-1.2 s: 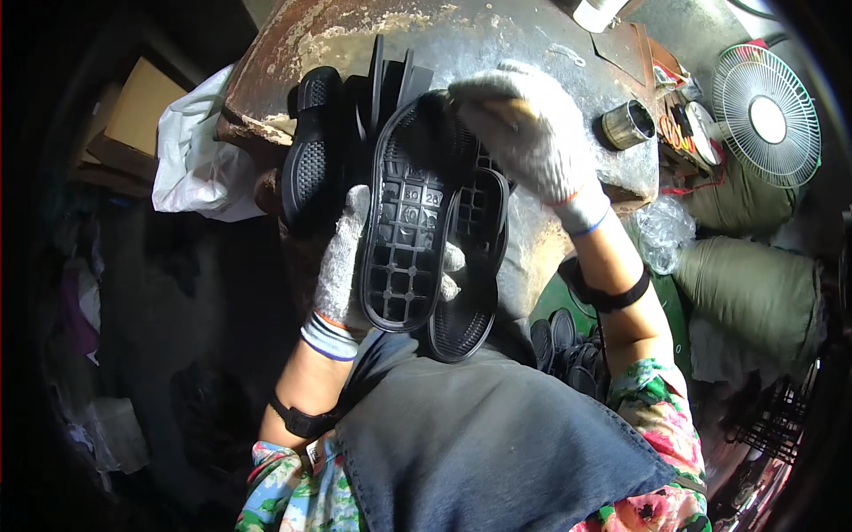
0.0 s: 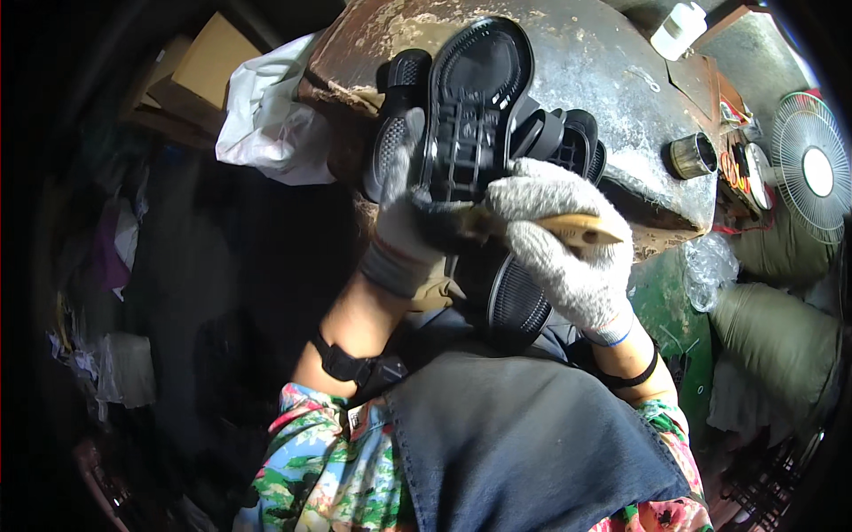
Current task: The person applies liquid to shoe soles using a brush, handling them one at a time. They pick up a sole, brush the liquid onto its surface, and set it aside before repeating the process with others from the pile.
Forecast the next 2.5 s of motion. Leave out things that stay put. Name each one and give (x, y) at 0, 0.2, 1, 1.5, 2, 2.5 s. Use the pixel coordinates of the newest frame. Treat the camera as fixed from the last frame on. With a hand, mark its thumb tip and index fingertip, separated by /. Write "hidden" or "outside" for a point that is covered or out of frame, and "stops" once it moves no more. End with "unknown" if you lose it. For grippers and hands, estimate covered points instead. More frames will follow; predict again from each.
black rubber shoe sole: (469, 130) (436, 106) (427, 124) (423, 215) hidden hidden
wooden-handled brush: (516, 225) (516, 233) (553, 104) (560, 108) (689, 108) (693, 140)
left hand: (401, 121)/(491, 126) (366, 82)/(470, 105) (333, 158)/(400, 150) (340, 232)/(408, 233) (201, 403)/(195, 370) (463, 147)/(436, 111)
right hand: (511, 232)/(515, 193) (528, 250)/(525, 221) (540, 106)/(535, 90) (543, 108)/(547, 91) (709, 125)/(702, 100) (706, 158)/(705, 138)

